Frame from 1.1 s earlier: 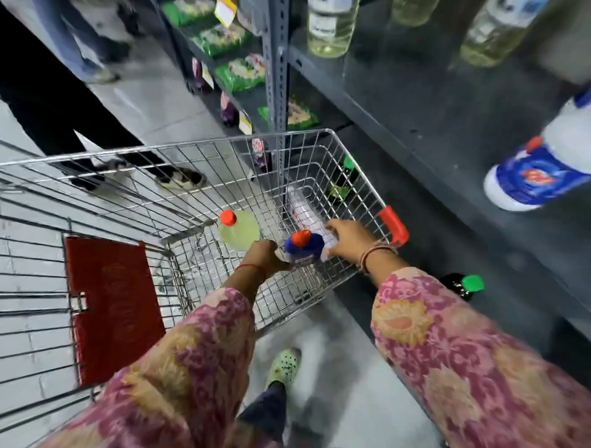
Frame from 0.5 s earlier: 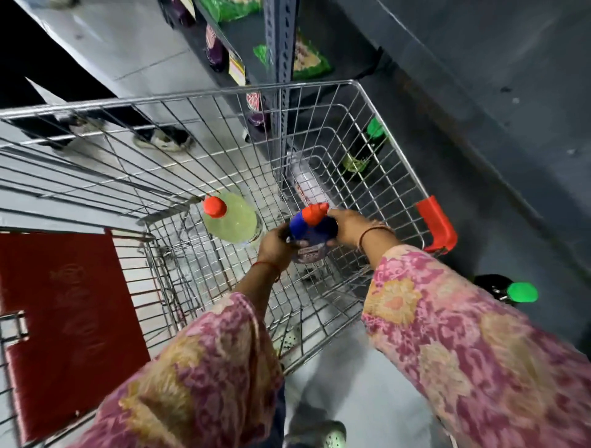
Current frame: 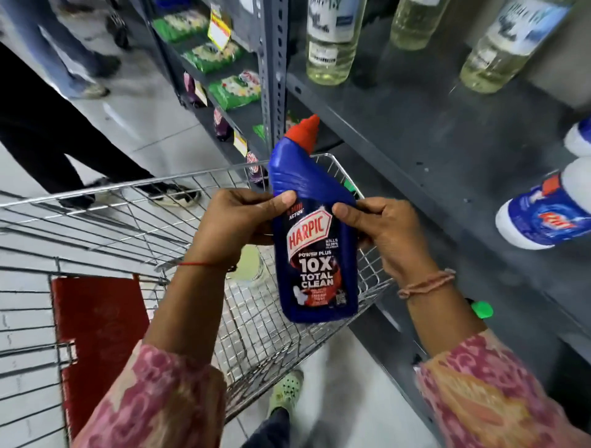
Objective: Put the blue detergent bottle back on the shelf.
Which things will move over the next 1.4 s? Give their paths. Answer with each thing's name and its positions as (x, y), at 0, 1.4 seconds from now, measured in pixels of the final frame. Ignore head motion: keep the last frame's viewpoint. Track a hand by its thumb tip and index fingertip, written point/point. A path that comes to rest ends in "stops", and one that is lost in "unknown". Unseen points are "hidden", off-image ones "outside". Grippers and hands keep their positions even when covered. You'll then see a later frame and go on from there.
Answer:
blue Harpic detergent bottle: (312, 231) outside
left hand: (293, 198)/(296, 203) outside
right hand: (331, 212)/(333, 214) outside

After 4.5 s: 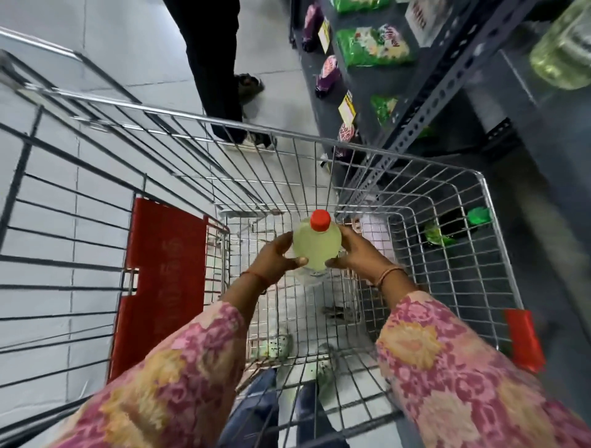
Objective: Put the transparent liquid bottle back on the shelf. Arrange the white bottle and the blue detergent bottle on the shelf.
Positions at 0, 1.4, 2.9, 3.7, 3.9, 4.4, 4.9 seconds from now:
clear bleach bottle with red cap: (317, 242) (490, 267) outside outside outside outside outside
clear bleach bottle with red cap: (565, 46) (565, 46) (565, 46) outside outside outside outside
left hand: (305, 264)/(297, 236) (451, 113)/(401, 168) outside (590, 85)/(565, 23) (584, 88)/(560, 24) outside/(588, 114) outside
right hand: (324, 267)/(325, 227) (513, 166)/(470, 184) outside outside outside outside outside

